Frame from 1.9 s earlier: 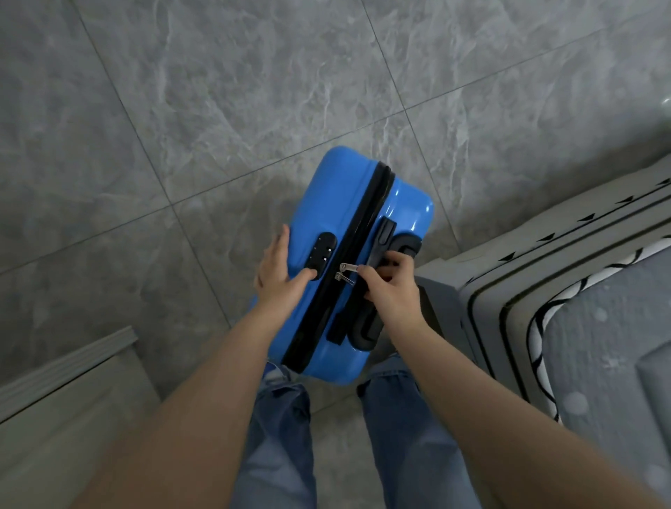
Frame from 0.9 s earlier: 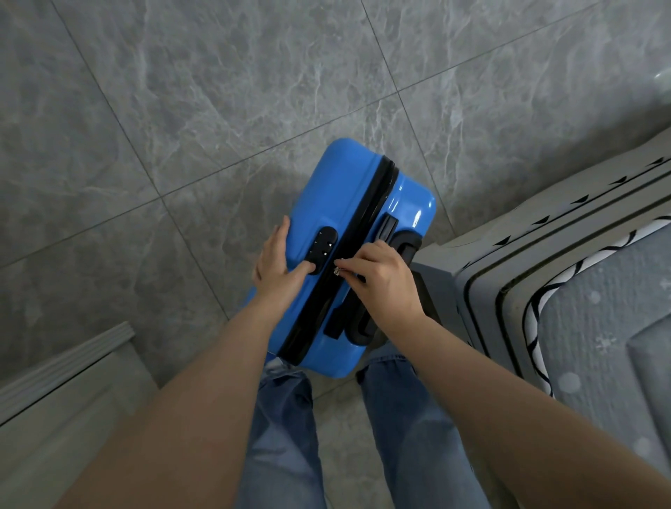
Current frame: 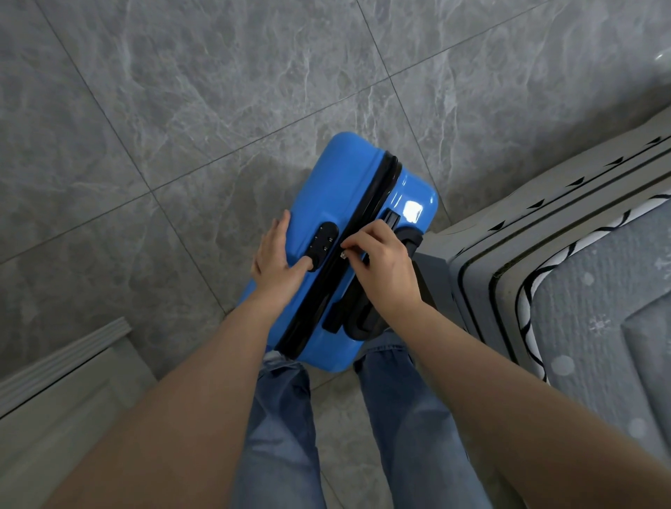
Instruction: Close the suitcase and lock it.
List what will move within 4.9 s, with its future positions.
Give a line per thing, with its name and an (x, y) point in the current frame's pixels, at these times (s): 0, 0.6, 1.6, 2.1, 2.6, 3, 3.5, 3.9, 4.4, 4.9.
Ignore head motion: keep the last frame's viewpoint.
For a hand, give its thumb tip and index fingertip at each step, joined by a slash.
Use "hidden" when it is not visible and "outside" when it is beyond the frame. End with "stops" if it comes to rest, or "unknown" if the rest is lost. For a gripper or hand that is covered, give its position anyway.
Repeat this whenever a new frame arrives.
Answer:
blue hard-shell suitcase: (340, 250) (341, 253) (340, 254) (339, 254) (343, 256) (347, 261) (346, 262) (345, 263) (349, 267) (349, 270)
left hand: (309, 257)/(284, 209) (311, 260)/(287, 210) (313, 262)/(289, 213) (314, 262)/(290, 213) (315, 263)/(293, 215) (320, 266)/(300, 218) (319, 268)/(299, 217) (318, 268)/(300, 218) (323, 271)/(304, 221) (325, 271)/(305, 222)
right hand: (350, 248)/(348, 244) (352, 248)/(344, 238) (350, 247)/(350, 252) (347, 249)/(347, 245) (350, 262)/(346, 259) (354, 264)/(353, 269) (353, 261)/(355, 269) (349, 261)/(350, 258) (359, 259)/(363, 263) (358, 265)/(357, 262)

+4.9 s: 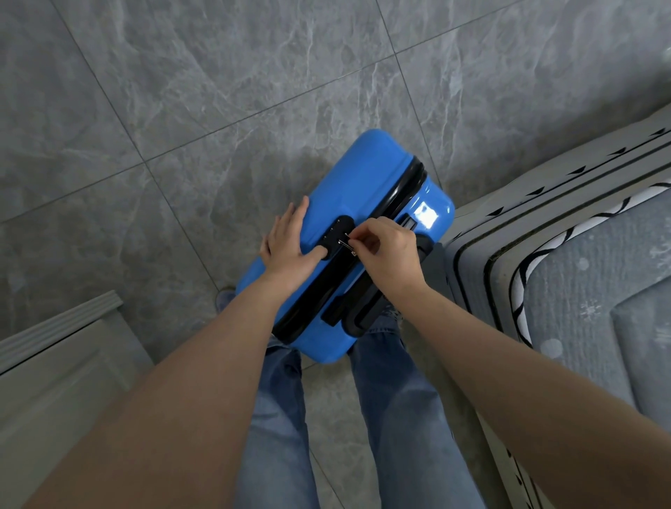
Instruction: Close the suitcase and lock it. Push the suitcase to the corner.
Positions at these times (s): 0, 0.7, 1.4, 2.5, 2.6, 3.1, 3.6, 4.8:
blue hard-shell suitcase: (346, 246) (346, 249) (302, 288) (273, 450) (275, 478) outside outside outside
left hand: (321, 246)/(303, 195) (288, 282)/(242, 248) (299, 317)/(226, 327) (290, 478)/(221, 494) (291, 502)/outside outside outside outside
right hand: (355, 241)/(354, 238) (371, 238)/(395, 180) (331, 271)/(330, 207) (304, 430)/(258, 387) (302, 455)/(253, 424) outside outside outside

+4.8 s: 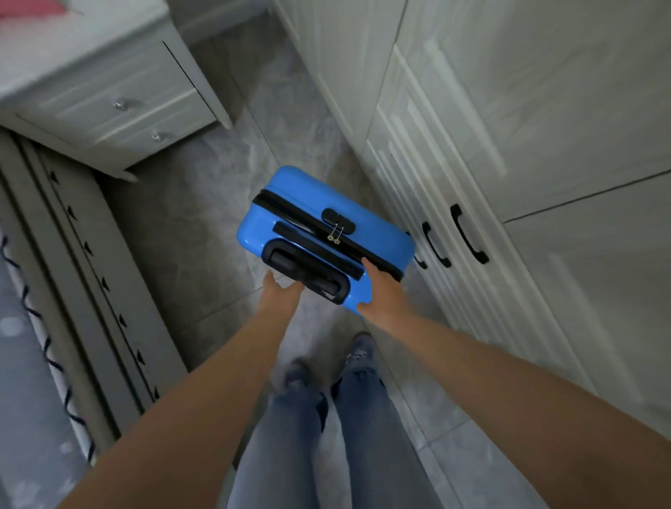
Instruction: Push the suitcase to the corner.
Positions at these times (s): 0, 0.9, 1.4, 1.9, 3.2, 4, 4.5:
blue hard-shell suitcase: (325, 238) (302, 202) (251, 115) (257, 86) outside outside outside
left hand: (301, 284)/(268, 270) (274, 208)/(269, 213) (215, 148)/(219, 139) (219, 123)/(226, 131) (202, 25)/outside outside outside
right hand: (356, 302)/(367, 257) (312, 239)/(350, 189) (275, 182)/(298, 152) (247, 126)/(302, 90) (211, 21)/outside outside outside

